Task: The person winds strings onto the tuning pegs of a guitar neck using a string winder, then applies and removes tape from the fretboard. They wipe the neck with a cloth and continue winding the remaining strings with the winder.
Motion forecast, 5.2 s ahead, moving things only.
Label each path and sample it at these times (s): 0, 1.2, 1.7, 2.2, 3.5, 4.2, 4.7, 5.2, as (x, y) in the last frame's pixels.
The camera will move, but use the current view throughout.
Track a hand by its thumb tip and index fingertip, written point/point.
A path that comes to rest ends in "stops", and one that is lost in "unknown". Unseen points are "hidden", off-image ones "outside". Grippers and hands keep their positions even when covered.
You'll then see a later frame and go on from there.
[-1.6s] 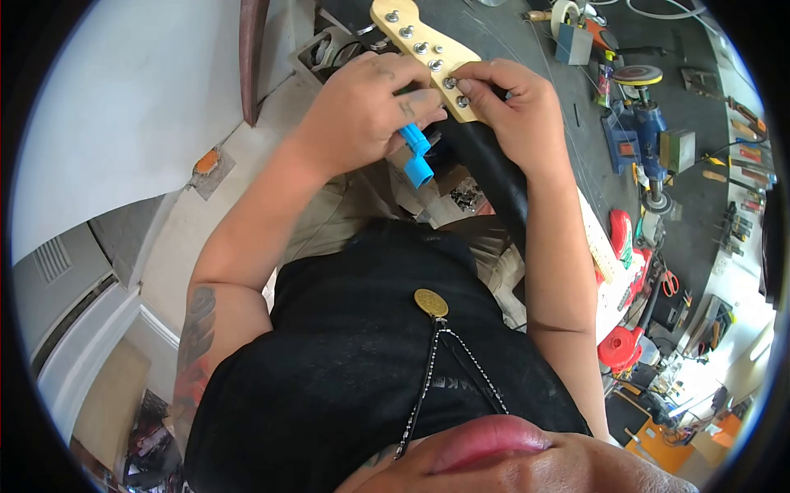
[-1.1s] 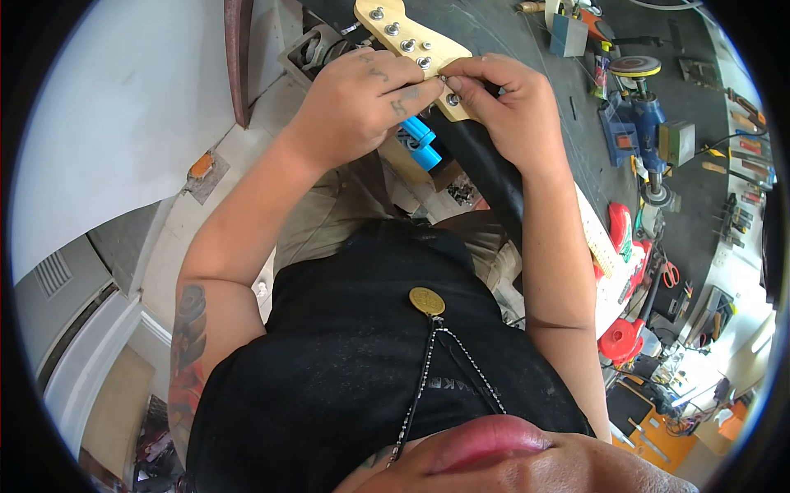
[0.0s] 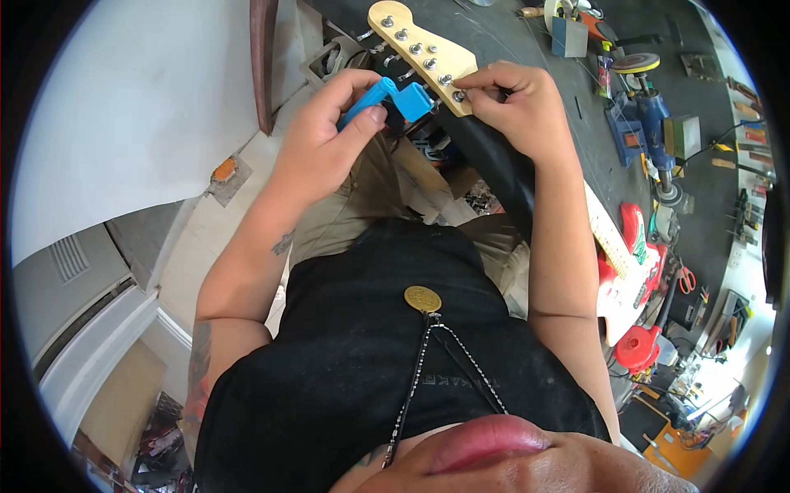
blue plastic string winder: (388, 94) (412, 111) (408, 116) (399, 88) (403, 79) (418, 102) (403, 100) (386, 100)
thin metal guitar string: (454, 84) (456, 87) (452, 89) (461, 86) (463, 77) (482, 86) hidden hidden
left hand: (386, 118)/(388, 90) (401, 120)/(394, 110) (389, 117)/(378, 109) (382, 96)/(375, 95) (397, 95)/(400, 92) (414, 125)/(411, 117) (394, 119)/(396, 97) (372, 120)/(377, 100)
right hand: (477, 96)/(465, 85) (475, 95)/(463, 79) (472, 99)/(459, 86) (483, 99)/(468, 82) (486, 90)/(469, 71) (501, 114)/(491, 73) (666, 272)/(667, 271) (639, 300)/(642, 298)

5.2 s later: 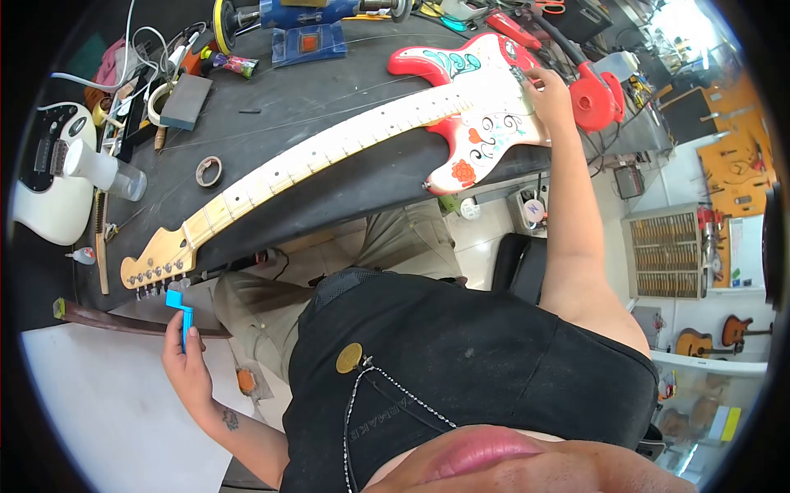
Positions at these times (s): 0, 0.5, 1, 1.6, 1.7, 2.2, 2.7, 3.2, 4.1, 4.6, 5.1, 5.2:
blue plastic string winder: (184, 309) (173, 318) (170, 347) (151, 323) (151, 322) (156, 324) (157, 321) (161, 317) (172, 316) (165, 316) (173, 327) (173, 328)
thin metal guitar string: (323, 110) (331, 94) (192, 111) (175, 209) (174, 211) (177, 216) (179, 220) (181, 222) (185, 220) (186, 221) (193, 236) (192, 238)
left hand: (191, 328)/(185, 312) (183, 338)/(174, 320) (184, 365)/(176, 349) (161, 337)/(159, 323) (161, 336)/(159, 322) (167, 338)/(163, 325) (167, 335)/(165, 321) (169, 332)/(167, 317) (177, 329)/(174, 317) (170, 326)/(162, 314) (179, 336)/(166, 326) (180, 335)/(167, 325)
right hand: (526, 82)/(527, 75) (426, 50)/(428, 41) (160, 155)/(157, 146) (148, 260)/(143, 254) (149, 261)/(143, 255) (151, 262)/(147, 259) (154, 265)/(148, 262) (155, 263)/(148, 262) (159, 265)/(154, 263) (162, 265)/(156, 265) (169, 276)/(163, 280) (168, 276)/(163, 279)

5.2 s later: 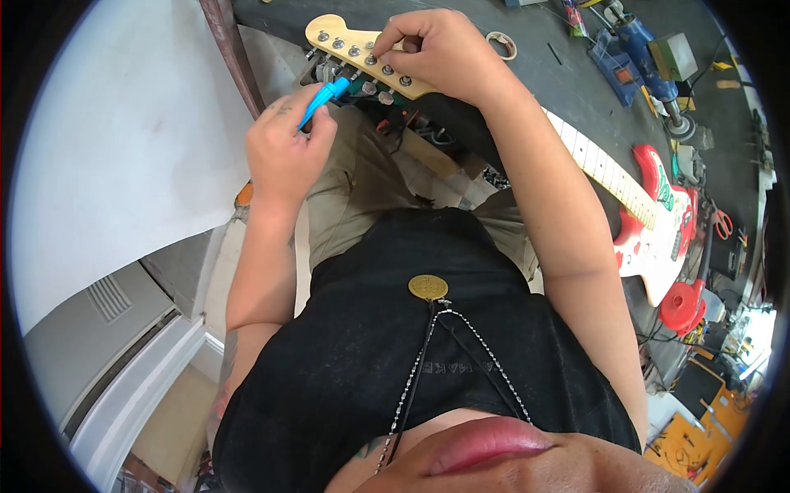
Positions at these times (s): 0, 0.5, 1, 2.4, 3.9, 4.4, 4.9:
blue plastic string winder: (326, 95) (331, 80) (342, 88) (340, 91) (339, 82) (351, 91) (344, 84)
left hand: (323, 108)/(323, 86) (323, 97)/(328, 94) (334, 102)/(331, 103) (330, 103)/(329, 101) (337, 102)/(336, 111) stops

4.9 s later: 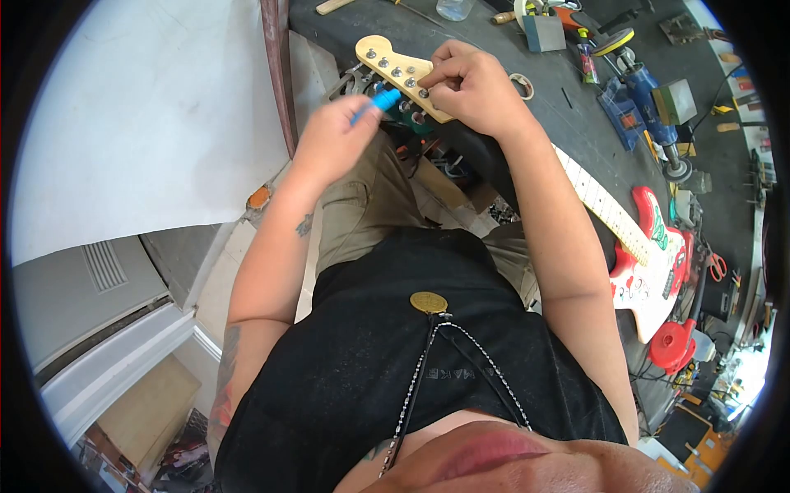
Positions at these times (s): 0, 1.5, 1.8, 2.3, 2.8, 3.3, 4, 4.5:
thin metal guitar string: (420, 84) (455, 101) (455, 101) (453, 101) (454, 102) hidden hidden hidden
left hand: (374, 115)/(368, 121) (375, 118)/(368, 121) (367, 110)/(361, 118) (379, 125)/(369, 134) (373, 114)/(363, 125) (360, 105)/(347, 118) (371, 120)/(368, 130) (375, 123)/(366, 134)
right hand: (438, 91)/(423, 79) (500, 138)/(480, 110) (500, 139)/(481, 110) (502, 141)/(480, 111) (503, 138)/(484, 112) (505, 145)/(488, 118) (568, 203)/(584, 171) (667, 285)/(672, 281)

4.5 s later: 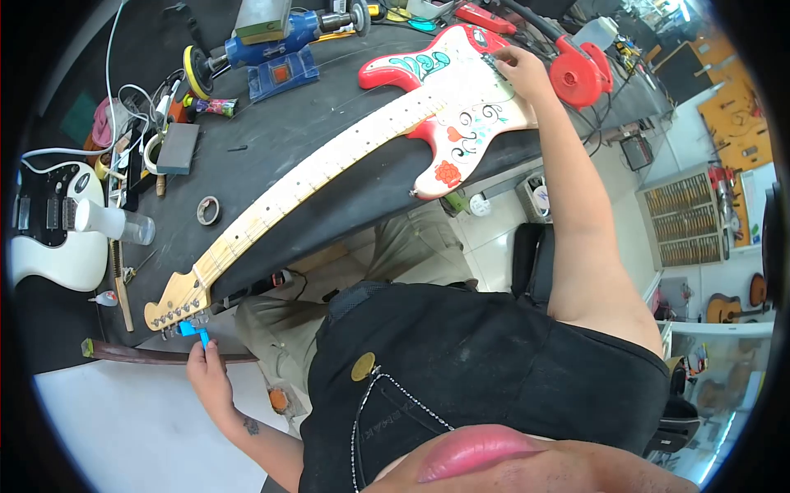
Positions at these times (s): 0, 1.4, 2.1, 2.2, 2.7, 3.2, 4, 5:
blue plastic string winder: (196, 330) (206, 372) (157, 357) (159, 354) (142, 343) (138, 325) (144, 315) (187, 351)
thin metal guitar string: (309, 121) (175, 227) (174, 269) (170, 283) (176, 278) (177, 287) (177, 285) (187, 279)
left hand: (208, 342)/(217, 348) (211, 381)/(215, 381) (178, 356)/(177, 362) (178, 353)/(176, 358) (160, 336)/(163, 341) (158, 317)/(161, 321) (163, 315)/(157, 319) (191, 356)/(192, 350)
right hand: (496, 63)/(496, 54) (162, 263)/(155, 257) (162, 299)/(156, 296) (159, 305)/(152, 304) (166, 307)/(159, 303) (167, 317)/(152, 308) (166, 307)/(161, 306) (177, 305)/(171, 303)

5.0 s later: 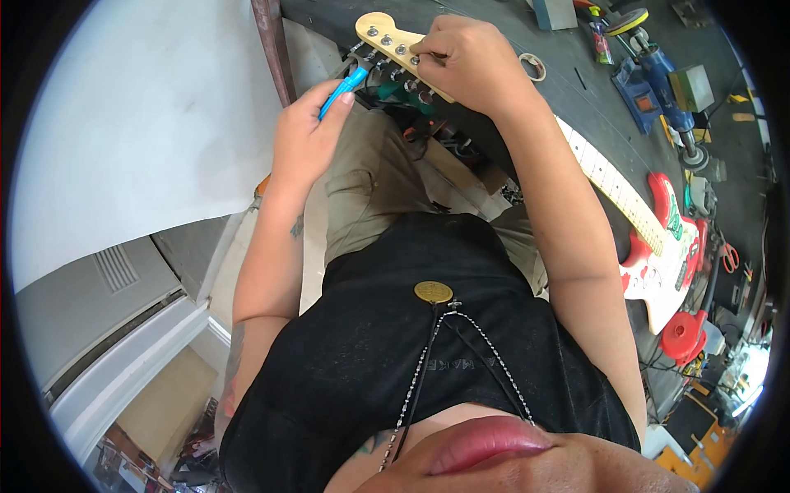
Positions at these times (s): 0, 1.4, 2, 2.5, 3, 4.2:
blue plastic string winder: (348, 85) (367, 63) (382, 75) (382, 74) (373, 72) (382, 79)
left hand: (350, 95)/(348, 91) (361, 76)/(360, 80) (367, 82)/(364, 86) (368, 83)/(363, 89) (366, 85)/(364, 89) (372, 83)/(367, 92)

